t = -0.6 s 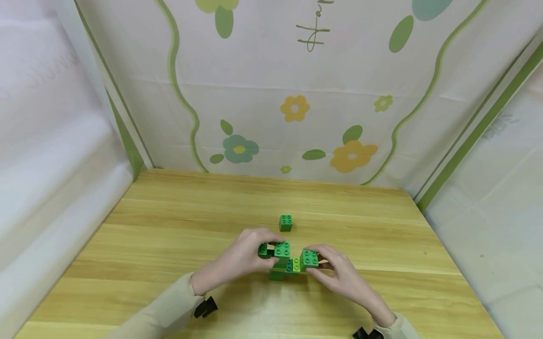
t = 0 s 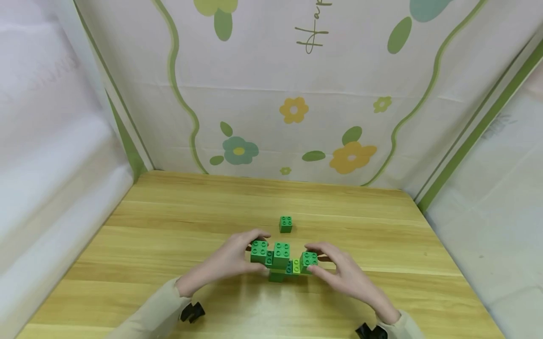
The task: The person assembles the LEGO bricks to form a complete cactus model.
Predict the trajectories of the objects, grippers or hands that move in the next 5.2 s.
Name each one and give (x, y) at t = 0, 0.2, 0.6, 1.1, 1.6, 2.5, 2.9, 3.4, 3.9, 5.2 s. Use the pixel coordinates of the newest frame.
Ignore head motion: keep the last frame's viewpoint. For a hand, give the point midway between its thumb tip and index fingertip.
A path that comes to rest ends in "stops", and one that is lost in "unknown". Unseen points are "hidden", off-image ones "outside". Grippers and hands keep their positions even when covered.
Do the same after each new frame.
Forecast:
green square LEGO brick: (286, 224) (286, 224) (286, 224) (286, 224) (286, 223) (293, 221) (293, 220) (291, 230) (284, 243) (281, 246)
right hand: (307, 258) (309, 246) (304, 224) (295, 221) (290, 225) (297, 223) (298, 222) (297, 233) (290, 246) (283, 249)

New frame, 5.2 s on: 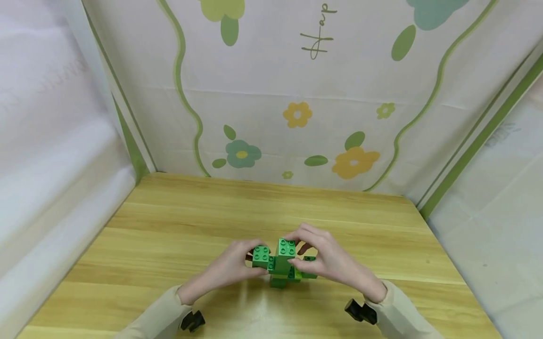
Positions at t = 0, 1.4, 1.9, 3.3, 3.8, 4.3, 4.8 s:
green LEGO cactus model: (281, 273) (282, 274) (281, 274) (282, 261) (280, 252) (280, 246) (279, 245)
green square LEGO brick: (283, 261) (284, 260) (284, 261) (284, 236) (281, 227) stops
green square LEGO brick: (286, 250) (286, 250) (286, 250) (285, 224) (282, 213) stops
green square LEGO brick: (260, 256) (261, 257) (261, 258) (262, 239) (262, 230) stops
left hand: (267, 267) (268, 269) (268, 268) (266, 250) (265, 239) (264, 236) (261, 234)
right hand: (286, 254) (287, 254) (311, 259) (314, 249) (311, 240) (307, 238) (305, 238)

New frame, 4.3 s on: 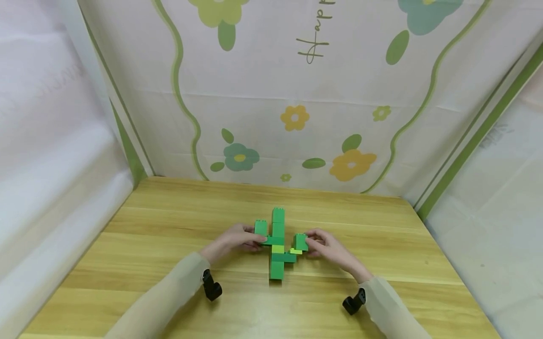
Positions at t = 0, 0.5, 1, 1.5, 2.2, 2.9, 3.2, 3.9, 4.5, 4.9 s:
green square LEGO brick: (261, 228) (260, 228) (260, 225) (258, 217) (259, 218) (257, 220) (259, 226) (259, 231) stops
left hand: (262, 238) (260, 237) (261, 241) (262, 241) (255, 222) (255, 220) (255, 223) (261, 233) stops

